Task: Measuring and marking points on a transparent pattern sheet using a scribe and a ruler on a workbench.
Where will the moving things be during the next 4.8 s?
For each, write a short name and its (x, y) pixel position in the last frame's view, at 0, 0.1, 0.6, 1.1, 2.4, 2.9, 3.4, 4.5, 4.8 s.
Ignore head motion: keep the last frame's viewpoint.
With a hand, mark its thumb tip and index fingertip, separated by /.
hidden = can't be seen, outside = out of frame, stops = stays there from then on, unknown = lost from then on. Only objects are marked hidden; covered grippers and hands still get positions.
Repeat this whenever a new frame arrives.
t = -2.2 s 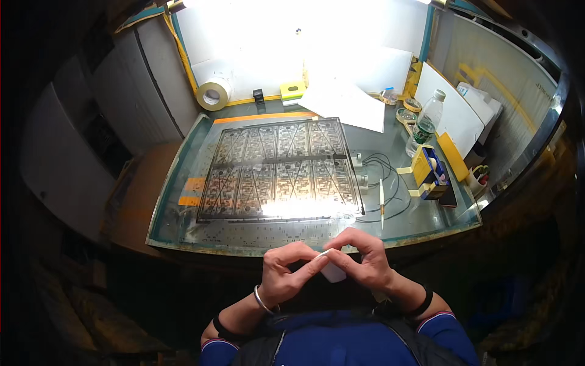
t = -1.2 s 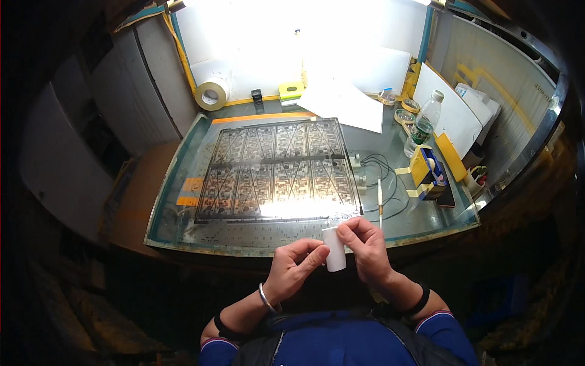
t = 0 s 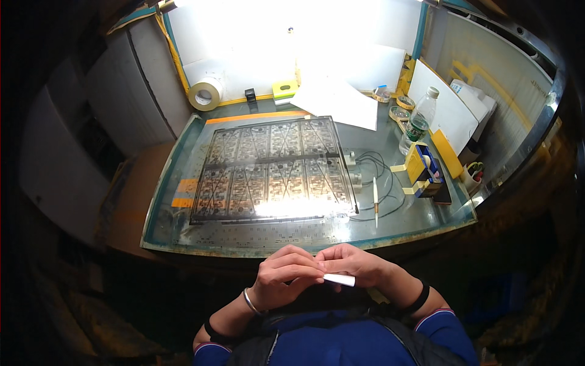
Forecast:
folded white wipe: (339, 279) (334, 275) (322, 263) (319, 264) (385, 205) (453, 94) (434, 100) (476, 98) (416, 92)
clear plastic bottle with green label: (419, 122) (419, 122) (419, 122) (419, 122) (419, 122) (419, 122) (419, 122) (432, 99) (405, 122)
left hand: (321, 277)/(322, 271) (313, 269)/(313, 265) (312, 260)/(311, 255) (306, 259)/(308, 260) (322, 253)/(323, 237) (300, 236)/(297, 225) (301, 237)/(298, 231) (300, 236)/(297, 230) (297, 238)/(294, 233)
right hand: (320, 263)/(312, 272) (317, 260)/(306, 268) (318, 257)/(316, 253) (327, 257)/(318, 245) (381, 211)/(376, 200) (453, 97)/(450, 86) (432, 105)/(432, 92) (465, 88)/(471, 88) (407, 93)/(413, 84)

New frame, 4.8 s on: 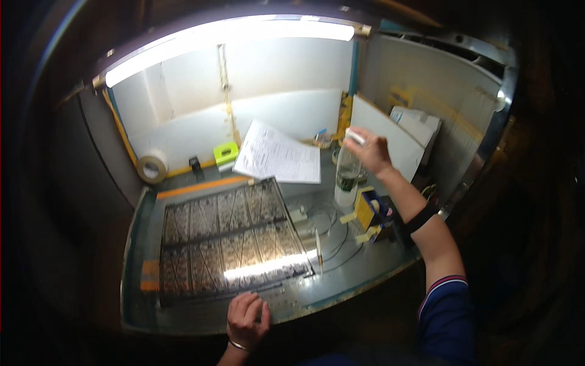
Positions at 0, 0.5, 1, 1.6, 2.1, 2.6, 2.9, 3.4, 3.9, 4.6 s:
folded white wipe: (356, 137) (386, 198) (319, 280) (320, 278) (318, 290) (303, 301) (301, 302) (304, 301) (298, 300) (304, 305)
left hand: (264, 306)/(260, 302) (281, 306)/(280, 299) (298, 304)/(296, 296) (296, 302)/(294, 299) (262, 300)/(264, 292) (268, 310)/(280, 298) (267, 308)/(280, 299) stops
right hand: (346, 141)/(352, 130) (376, 201)/(364, 190) (316, 283)/(308, 277) (315, 280)/(308, 273) (311, 289)/(302, 281) (311, 312)/(299, 302) (309, 312)/(298, 304) (311, 307)/(299, 301) (303, 303)/(293, 297) (313, 311)/(301, 306)

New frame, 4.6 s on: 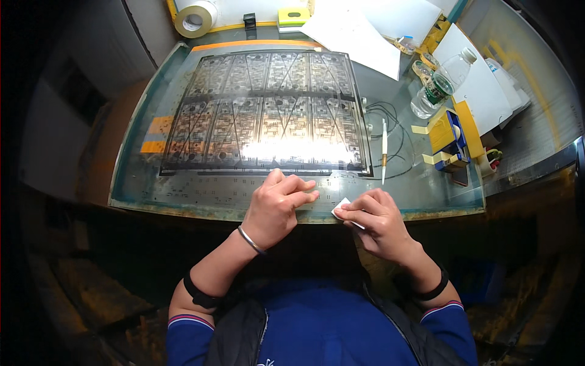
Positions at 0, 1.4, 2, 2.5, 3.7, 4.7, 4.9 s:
folded white wipe: (344, 210) (344, 210) (372, 223) (345, 206) (415, 164) stops
white pen-shaped scribe knife: (384, 151) (384, 151) (384, 151) (384, 151) (384, 151) (396, 191) (383, 188)
right hand: (350, 223)/(341, 212) (348, 224)/(339, 213) (369, 228)/(360, 221) (346, 217)/(341, 206) (400, 168)/(406, 148) (386, 180)/(375, 181) (393, 174)/(367, 181)

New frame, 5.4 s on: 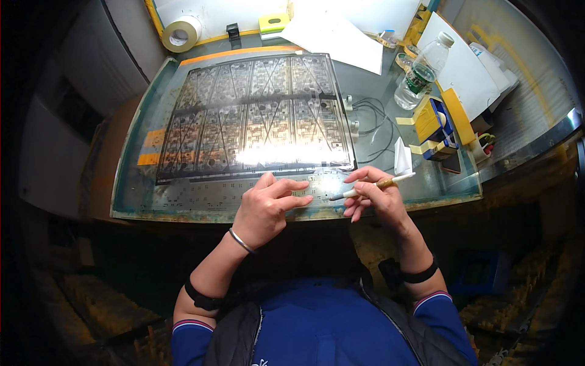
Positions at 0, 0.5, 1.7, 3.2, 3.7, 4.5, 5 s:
white pen-shaped scribe knife: (371, 187) (377, 195) (379, 199) (388, 178) (385, 181) (375, 199) (377, 200)
right hand: (357, 183)/(348, 185) (341, 197)/(340, 198) (344, 199)/(338, 199) (348, 176)/(344, 178) (345, 178)/(340, 177) (339, 199)/(340, 196) (340, 204)/(340, 202)

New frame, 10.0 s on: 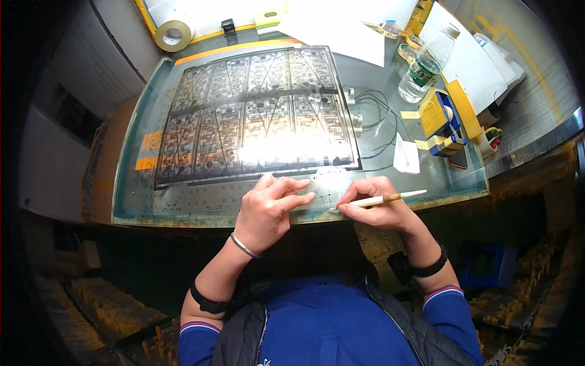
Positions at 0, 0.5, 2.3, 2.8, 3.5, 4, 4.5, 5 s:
left hand: (287, 203)/(309, 197) (288, 203)/(309, 197) (285, 202)/(311, 196) (286, 203)/(310, 196) (293, 198)/(301, 192) (314, 220)/(318, 215) (321, 219)/(320, 219) (323, 229)/(320, 227)
right hand: (341, 206)/(343, 204) (344, 206)/(344, 203) (338, 206)/(337, 203) (341, 202)/(342, 199) (351, 192)/(350, 197) (350, 191)/(347, 207) (343, 195)/(345, 213) (340, 199)/(345, 214)

